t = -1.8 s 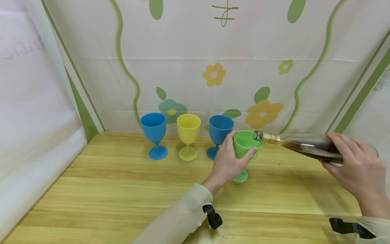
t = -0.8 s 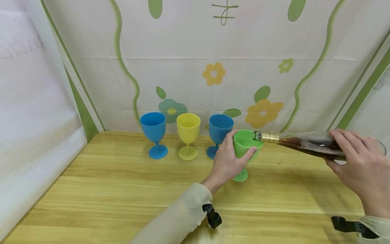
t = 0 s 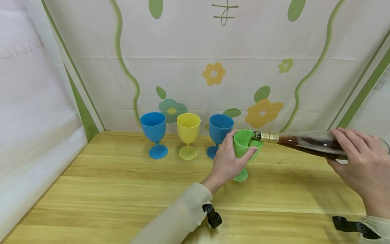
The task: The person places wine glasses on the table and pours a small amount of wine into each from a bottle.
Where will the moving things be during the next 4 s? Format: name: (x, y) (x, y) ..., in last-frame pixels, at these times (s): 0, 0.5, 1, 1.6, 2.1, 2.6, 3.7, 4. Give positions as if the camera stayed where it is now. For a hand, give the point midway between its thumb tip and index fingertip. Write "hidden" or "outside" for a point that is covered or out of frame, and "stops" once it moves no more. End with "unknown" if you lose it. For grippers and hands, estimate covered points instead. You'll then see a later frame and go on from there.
green plastic goblet: (246, 150) (245, 150) (246, 150) (246, 150) (246, 150) (246, 150) (252, 145) (255, 143)
glass wine bottle: (321, 144) (321, 144) (321, 143) (313, 145) (303, 145) (306, 141) (313, 140) (310, 141)
left hand: (247, 139) (247, 139) (247, 139) (247, 139) (247, 139) (247, 139) (255, 135) (256, 134)
right hand: (337, 145) (338, 144) (337, 144) (326, 144) (316, 150) (311, 151) (309, 152) (307, 152)

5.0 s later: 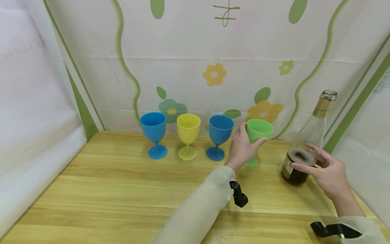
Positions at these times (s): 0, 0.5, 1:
left hand: (258, 130) (258, 132) (257, 138)

